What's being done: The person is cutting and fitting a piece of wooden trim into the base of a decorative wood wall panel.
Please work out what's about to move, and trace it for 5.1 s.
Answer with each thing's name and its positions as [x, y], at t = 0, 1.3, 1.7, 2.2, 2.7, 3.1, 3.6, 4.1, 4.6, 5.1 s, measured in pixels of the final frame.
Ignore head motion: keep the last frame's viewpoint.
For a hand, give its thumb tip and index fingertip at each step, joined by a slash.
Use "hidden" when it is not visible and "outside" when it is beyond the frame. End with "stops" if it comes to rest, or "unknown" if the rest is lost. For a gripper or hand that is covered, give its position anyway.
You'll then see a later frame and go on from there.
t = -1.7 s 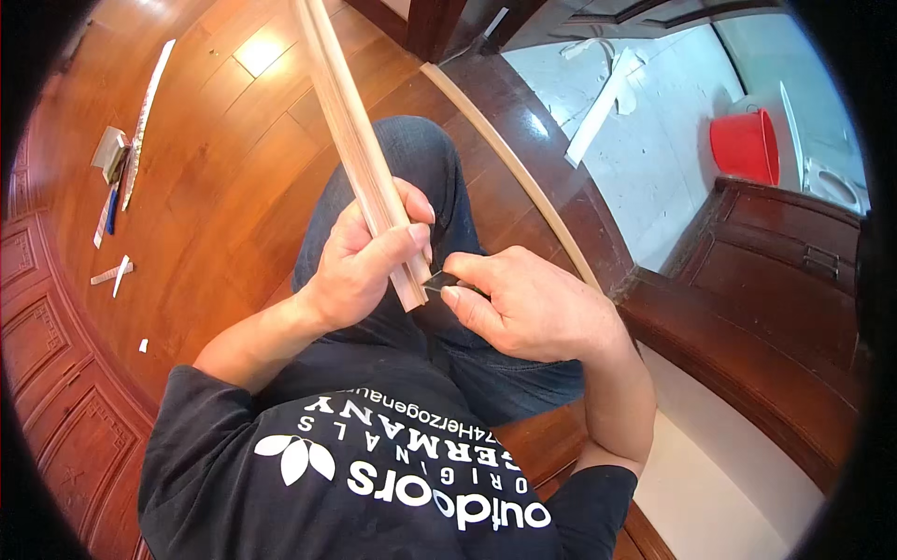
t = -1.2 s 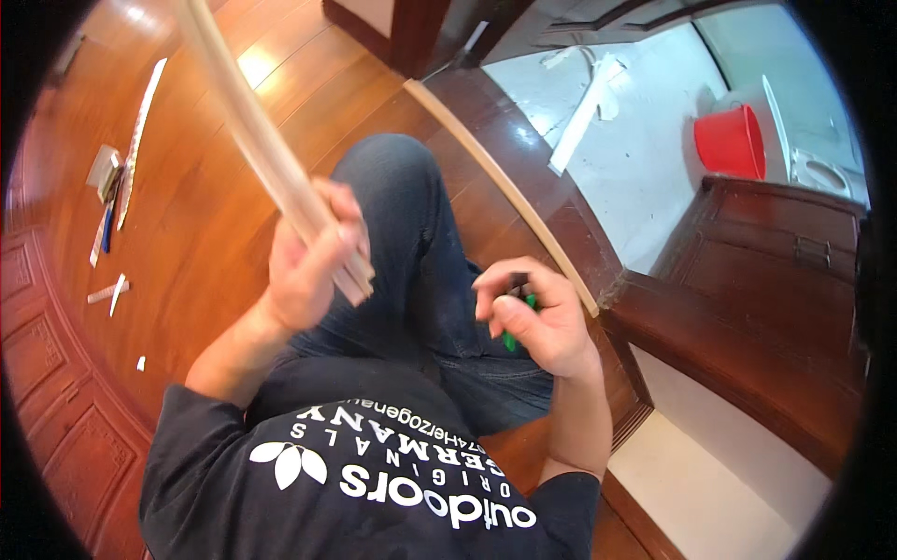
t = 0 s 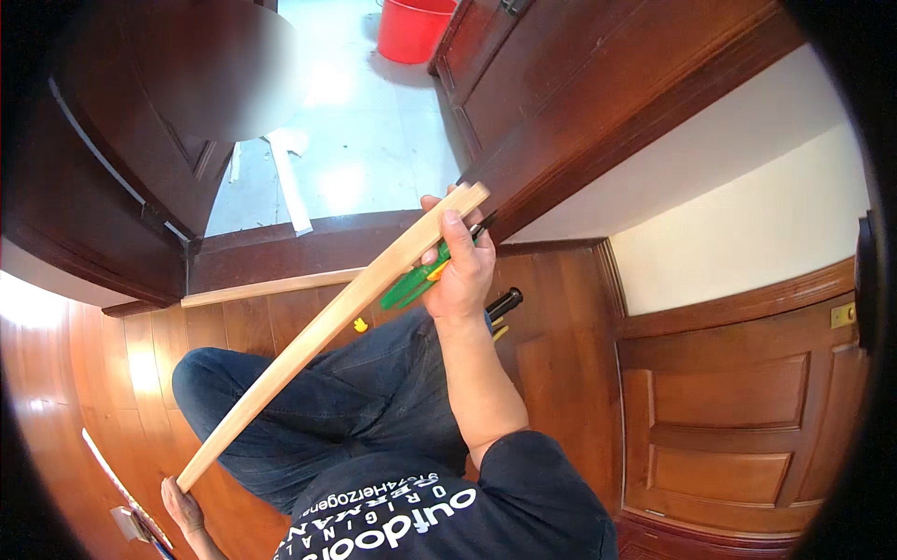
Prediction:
long light wooden trim strip: [329, 322] [288, 381] [280, 392] [240, 451] [237, 460] [238, 460] [215, 475] [236, 479] [240, 436] [177, 440]
green and yellow utility knife: [428, 270] [404, 340] [358, 370] [358, 337] [348, 330] [350, 321] [366, 355] [388, 391] [519, 312] [539, 306]
left hand: [181, 486]/[176, 480] [181, 448]/[170, 423] [321, 398]/[295, 351] [325, 365]/[309, 353] [326, 368]/[310, 357] [323, 361]/[308, 352] [305, 362]/[290, 356] [340, 401]/[325, 398] [278, 442]/[262, 438] [184, 447]/[181, 451]
right hand: [456, 210]/[449, 187] [420, 292]/[399, 297] [349, 338]/[341, 338] [347, 345]/[347, 305] [343, 340]/[335, 311] [341, 333]/[331, 306] [365, 317]/[352, 299] [370, 340]/[358, 335] [514, 260]/[512, 265] [534, 265]/[521, 270]

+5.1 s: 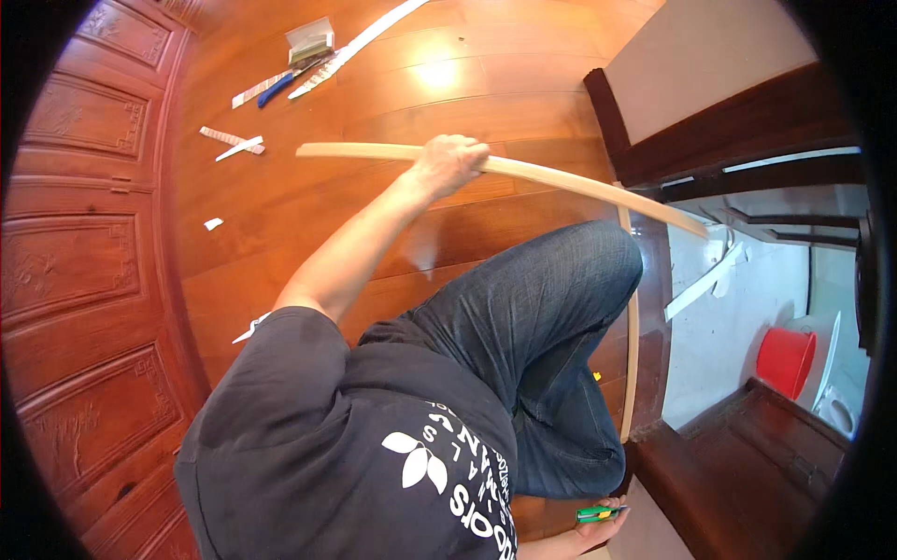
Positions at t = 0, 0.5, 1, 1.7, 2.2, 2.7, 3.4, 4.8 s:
long light wooden trim strip: [493, 164] [526, 179] [621, 218] [574, 185] [593, 439] [621, 404] [599, 470] hidden
green and yellow utility knife: [597, 514] [507, 522] [476, 553] outside [371, 547] outside outside [348, 542]
left hand: [483, 171]/[478, 165] [504, 183]/[502, 165] [522, 186]/[527, 169] [554, 179]/[554, 165] [585, 403]/[590, 399] [609, 403]/[620, 389] [592, 481]/[603, 485] [521, 515]/[521, 508]
right hand: [632, 508]/[626, 497] [535, 520]/[535, 513] [434, 491]/[434, 487] outside [371, 545]/[370, 547] outside outside [348, 538]/[350, 546]

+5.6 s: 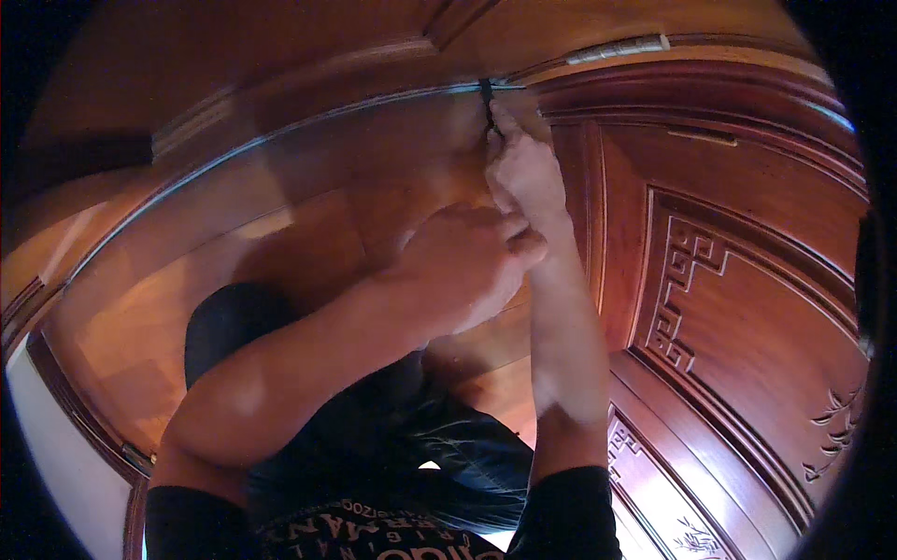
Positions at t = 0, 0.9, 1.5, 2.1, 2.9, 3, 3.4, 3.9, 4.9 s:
green and yellow utility knife: [492, 120] [500, 123] [518, 124] [515, 108] [517, 96] [518, 96] [510, 126] [511, 119] [468, 91]
left hand: [512, 274]/[529, 254] [504, 286]/[515, 270] [507, 288]/[520, 270] [501, 292]/[512, 273] [488, 290]/[494, 271] [487, 284]/[494, 266] [469, 281]/[477, 262] [468, 276]/[476, 254] [383, 126]/[393, 92]
right hand: [494, 141]/[497, 114] [500, 133]/[505, 111] [523, 147]/[526, 107] [516, 138]/[523, 93] [515, 138]/[517, 93] [517, 137]/[519, 94] [514, 151]/[522, 114] [510, 139]/[520, 106] [459, 82]/[494, 85]

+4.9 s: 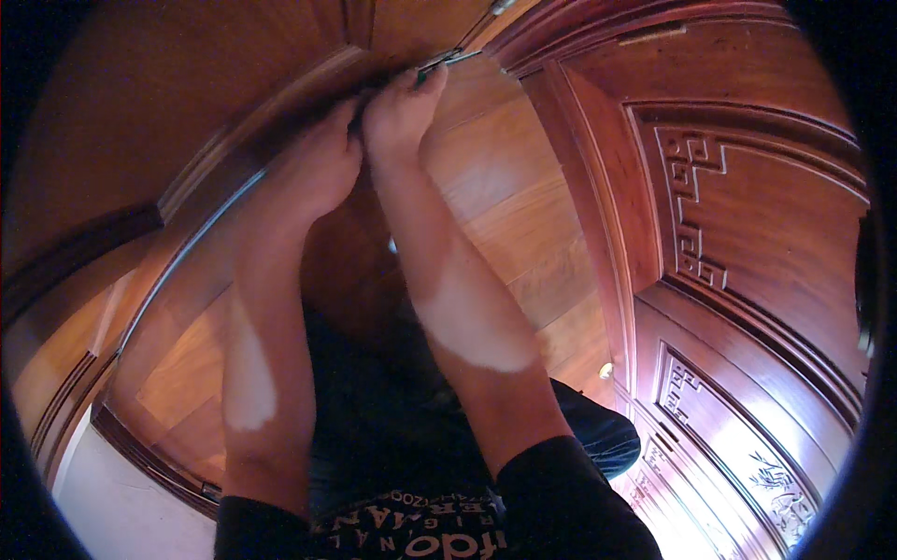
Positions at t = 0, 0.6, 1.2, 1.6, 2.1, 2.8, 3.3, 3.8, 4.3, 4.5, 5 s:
green and yellow utility knife: [423, 73] hidden hidden hidden hidden [399, 113] [435, 128] [511, 68] [484, 57] [474, 58] [444, 61]
left hand: [351, 132]/[353, 99] [336, 127]/[345, 100] [349, 120]/[356, 94] [353, 120]/[358, 103] [354, 121]/[363, 103] [396, 158]/[390, 113] [474, 169]/[456, 117] [482, 194]/[469, 151] [475, 203]/[464, 173] [479, 203]/[467, 174] [477, 202]/[479, 180]
right hand: [410, 68]/[447, 59] [394, 72]/[451, 65] [391, 70]/[448, 59] [392, 71]/[449, 59] [390, 74]/[442, 66] [428, 87]/[460, 70] [477, 138]/[485, 81] [499, 67]/[513, 54] [487, 58]/[495, 39] [479, 57]/[486, 40] [463, 52]/[474, 34]

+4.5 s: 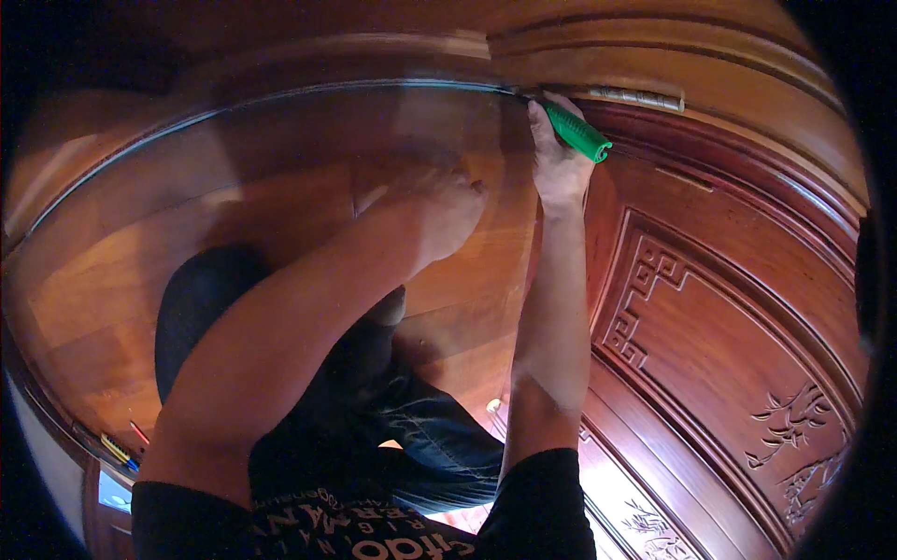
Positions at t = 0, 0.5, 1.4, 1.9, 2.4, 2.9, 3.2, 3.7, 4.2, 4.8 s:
green and yellow utility knife: [570, 129] [544, 113] [562, 195] [486, 186] [486, 186] [498, 162] [512, 171] [522, 149] [518, 135] [521, 147]
left hand: [462, 226]/[460, 196] [458, 224]/[464, 204] [446, 219]/[444, 212] [423, 176]/[416, 169] [432, 169]/[426, 154] [417, 160]/[413, 160] [424, 169]/[422, 158] [429, 160]/[421, 150] [426, 163]/[422, 152] [430, 169]/[427, 158]
right hand: [531, 105]/[543, 95] [519, 93]/[537, 84] [523, 163]/[541, 142] [510, 172]/[511, 147] [490, 95]/[500, 105] [469, 152]/[516, 160] [486, 168]/[510, 156] [503, 140]/[524, 111] [500, 131]/[520, 108] [500, 161]/[513, 127]

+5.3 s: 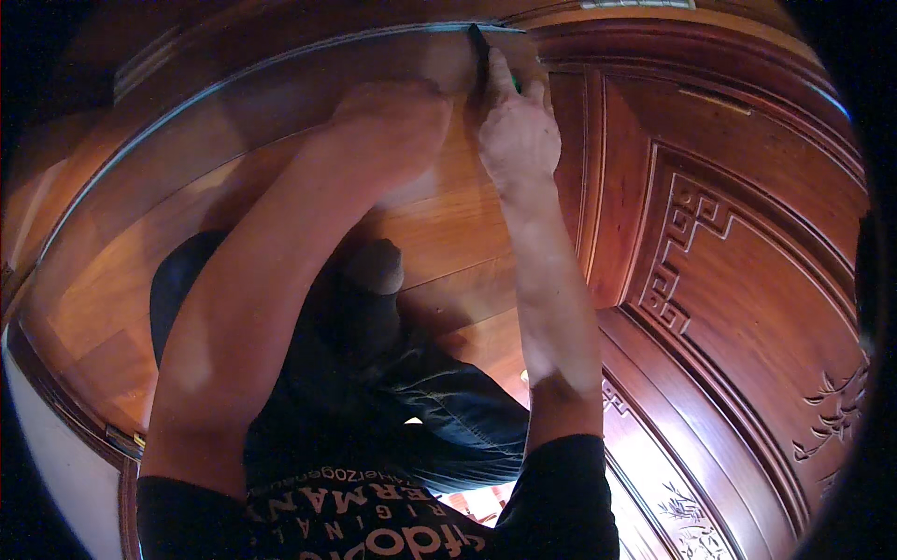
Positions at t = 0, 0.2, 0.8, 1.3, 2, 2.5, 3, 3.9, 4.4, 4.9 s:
green and yellow utility knife: [486, 70] [486, 65] [495, 57] [494, 56] [503, 83] [485, 67] [491, 66] [492, 65] [506, 59] [514, 209]
right hand: [499, 114]/[498, 56] [497, 108]/[500, 53] [505, 79]/[501, 50] [499, 75]/[502, 45] [504, 96]/[514, 63] [489, 83]/[497, 54] [489, 82]/[494, 52] [495, 76]/[504, 79] [502, 79]/[513, 71] [506, 103]/[527, 83]

